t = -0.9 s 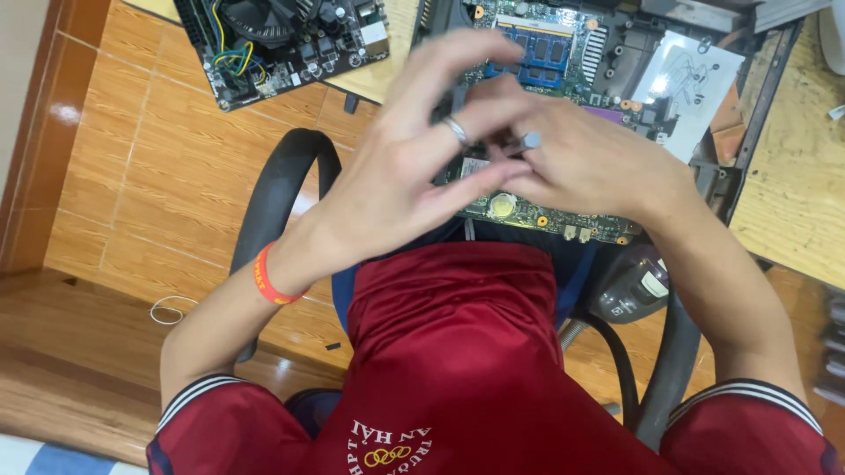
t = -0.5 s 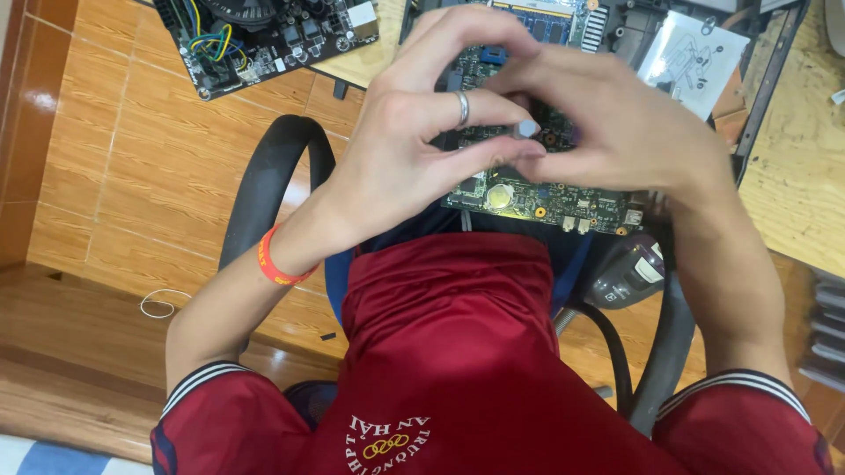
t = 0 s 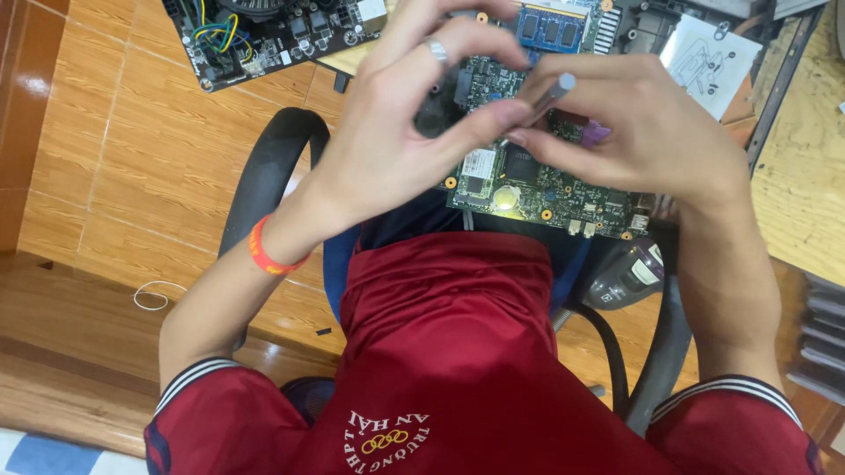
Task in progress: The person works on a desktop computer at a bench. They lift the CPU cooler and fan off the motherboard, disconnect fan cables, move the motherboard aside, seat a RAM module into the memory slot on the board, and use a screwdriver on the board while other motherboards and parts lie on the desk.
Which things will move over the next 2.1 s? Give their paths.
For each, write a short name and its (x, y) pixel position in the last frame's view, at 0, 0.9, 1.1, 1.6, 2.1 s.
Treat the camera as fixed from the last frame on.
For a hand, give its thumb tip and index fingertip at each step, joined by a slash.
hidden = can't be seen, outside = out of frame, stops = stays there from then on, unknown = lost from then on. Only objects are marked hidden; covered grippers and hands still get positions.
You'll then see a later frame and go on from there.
small silver screwdriver: (539, 106) (532, 126) (532, 113) (545, 116) (552, 110)
left hand: (521, 119)/(506, 72) (497, 157)/(508, 135) (495, 157)/(506, 133) (496, 159)/(502, 135) (495, 153)/(498, 132)
right hand: (521, 146)/(527, 115) (523, 151)/(523, 100) (527, 133)/(525, 103) (533, 112)/(519, 98) (521, 119)/(515, 73)

